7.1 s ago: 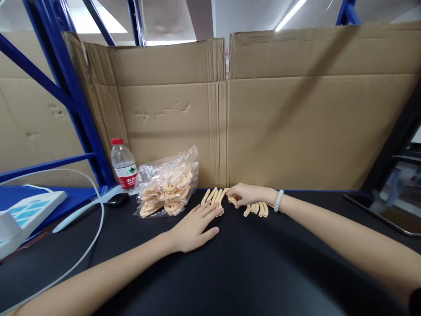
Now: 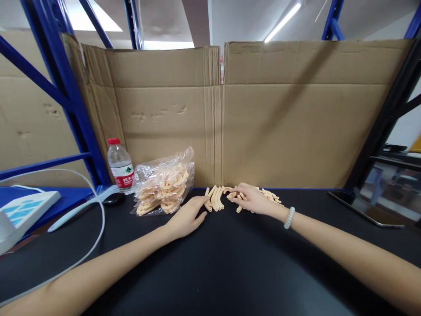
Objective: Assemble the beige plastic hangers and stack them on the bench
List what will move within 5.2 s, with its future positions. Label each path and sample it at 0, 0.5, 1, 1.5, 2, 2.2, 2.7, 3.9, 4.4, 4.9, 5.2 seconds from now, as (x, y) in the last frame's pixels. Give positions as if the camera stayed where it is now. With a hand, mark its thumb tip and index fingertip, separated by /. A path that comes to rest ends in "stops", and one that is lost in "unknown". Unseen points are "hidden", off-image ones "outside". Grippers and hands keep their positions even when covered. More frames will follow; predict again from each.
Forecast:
beige plastic hanger hook: (228, 189) (227, 189) (242, 186) (235, 202) (254, 205) (253, 207) (240, 205) (242, 208) (242, 212) (245, 209) (242, 206)
beige plastic hanger arm: (207, 200) (207, 200) (207, 200) (207, 200) (203, 205) (217, 205) (212, 206) (216, 218) (223, 220) (218, 209) (219, 210)
left hand: (205, 211)/(212, 199) (205, 211)/(212, 208) (207, 211)/(210, 212) (198, 205)/(198, 204) (197, 213)/(204, 199) (229, 215)/(225, 213) (234, 214)/(228, 213) (234, 223)/(233, 223) (237, 225)/(237, 227) (238, 222)/(231, 220) (238, 222)/(234, 221)
right hand: (234, 198)/(229, 193) (229, 195)/(227, 199) (249, 191)/(244, 192) (243, 218)/(243, 220) (244, 219)/(248, 218) (240, 220)/(243, 218) (238, 212)/(237, 213) (238, 215)/(239, 218) (235, 221)/(240, 222) (236, 219)/(242, 222) (236, 213)/(236, 221)

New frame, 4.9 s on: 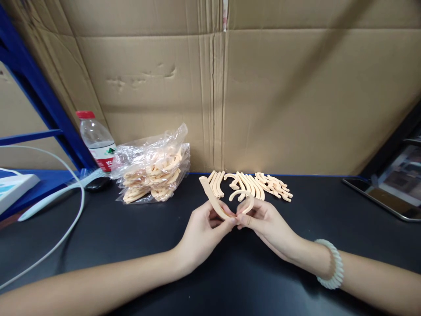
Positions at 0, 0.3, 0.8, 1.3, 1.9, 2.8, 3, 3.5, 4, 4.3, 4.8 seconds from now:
beige plastic hanger hook: (250, 205) (246, 200) (235, 188) (233, 187) (230, 188) (229, 197) (231, 198) (229, 204) (246, 192) (238, 194) (240, 197)
beige plastic hanger arm: (214, 202) (217, 203) (205, 196) (204, 194) (202, 195) (207, 198) (210, 198) (207, 203) (203, 199) (210, 218) (211, 227)
beige plastic hanger arm: (243, 186) (243, 186) (243, 186) (241, 183) (241, 174) (246, 192) (249, 191) (247, 203) (264, 203) (270, 214) (266, 225)
left hand: (240, 220)/(231, 217) (240, 220)/(235, 217) (236, 212)/(231, 212) (236, 210)/(229, 211) (235, 209)/(227, 208) (238, 216)/(230, 215) (239, 218)/(231, 218) (239, 220)/(230, 221) (235, 211)/(227, 213) (218, 215)/(210, 213) (208, 224)/(206, 225)
right hand: (237, 217)/(245, 220) (238, 210)/(238, 217) (245, 203)/(238, 199) (245, 194)/(239, 198) (255, 189)/(248, 190) (237, 212)/(238, 207) (237, 212)/(239, 208) (234, 226)/(243, 222) (241, 213)/(242, 202) (271, 210)/(273, 208) (274, 220)/(274, 224)

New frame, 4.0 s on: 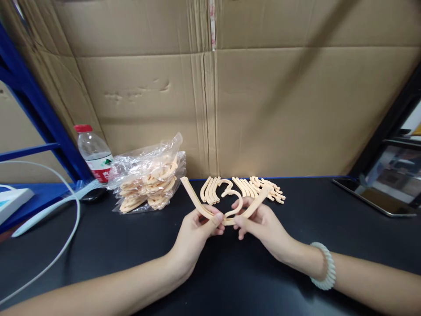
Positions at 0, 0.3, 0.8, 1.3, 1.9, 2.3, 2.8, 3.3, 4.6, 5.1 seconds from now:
beige plastic hanger arm: (199, 205) (204, 223) (206, 229) (207, 221) (208, 218) (207, 218) (206, 217) (206, 218) (200, 223) (200, 223)
beige plastic hanger arm: (254, 206) (259, 215) (255, 224) (253, 220) (255, 217) (255, 216) (254, 216) (255, 216) stops
beige plastic hanger hook: hidden hidden hidden hidden hidden hidden hidden hidden (225, 174) (238, 187)
left hand: (228, 215)/(221, 218) (212, 220)/(205, 218) (204, 230)/(202, 231) (197, 219)/(205, 218) (194, 217)/(200, 217) (193, 217)/(199, 217) (192, 216)/(198, 216) (191, 215)/(196, 213) (204, 189)/(202, 184) (204, 187)/(202, 181)
right hand: (233, 216)/(235, 206) (262, 212)/(264, 210) (266, 222)/(268, 226) (268, 217)/(266, 220) (269, 214)/(266, 216) (269, 214)/(266, 215) (270, 215)/(267, 214) (272, 211)/(270, 212) (228, 175)/(227, 177) (240, 206)/(237, 201)

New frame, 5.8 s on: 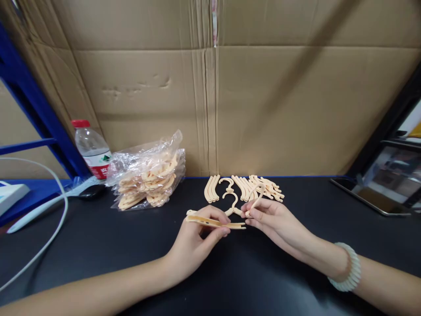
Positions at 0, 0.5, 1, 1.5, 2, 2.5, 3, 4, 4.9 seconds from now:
beige plastic hanger hook: (258, 199) (247, 210) (248, 212) (253, 207) (230, 206) (234, 202) (234, 201) (231, 204) (230, 215)
beige plastic hanger arm: (214, 222) (216, 226) (214, 228) (210, 220) (208, 216) (204, 213) (200, 216) stops
beige plastic hanger arm: (241, 188) (241, 188) (241, 188) (241, 188) (241, 188) (241, 188) (252, 184) (253, 198) (251, 207)
left hand: (229, 226)/(229, 229) (227, 228)/(229, 231) (231, 233)/(230, 235) (227, 219)/(220, 221) (239, 232)/(232, 227) (238, 227)/(235, 231) (236, 229)/(230, 229) (235, 229)/(231, 226) (237, 235)/(233, 233)
right hand: (249, 211)/(250, 213) (243, 221)/(243, 226) (239, 225)/(244, 229) (241, 222)/(242, 226) (243, 213)/(241, 209) (244, 199)/(236, 197) (254, 182)/(249, 182) (241, 220)/(240, 206) (237, 235)/(238, 226)

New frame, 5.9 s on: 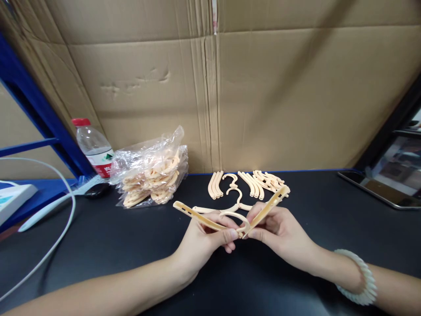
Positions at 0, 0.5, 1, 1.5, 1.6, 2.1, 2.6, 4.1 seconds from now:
beige plastic hanger hook: (238, 216) (237, 210) (223, 192) (248, 195) (249, 193) (240, 195) stops
beige plastic hanger arm: (205, 221) (200, 221) (193, 211) (215, 221) (217, 221) stops
beige plastic hanger arm: (265, 211) (264, 213) (258, 215) (270, 218) stops
left hand: (244, 234)/(240, 233) (241, 229)/(236, 228) (229, 216)/(218, 221) (208, 221)/(206, 224) (206, 222)/(208, 225) (205, 220)/(208, 222) (199, 214)/(210, 214) (200, 203)/(205, 201)
right hand: (244, 237)/(247, 228) (242, 235)/(245, 227) (261, 213)/(266, 209) (279, 218)/(283, 218) (278, 218)/(282, 218) (276, 220)/(281, 219) (281, 208)/(282, 210) (267, 192)/(264, 193)

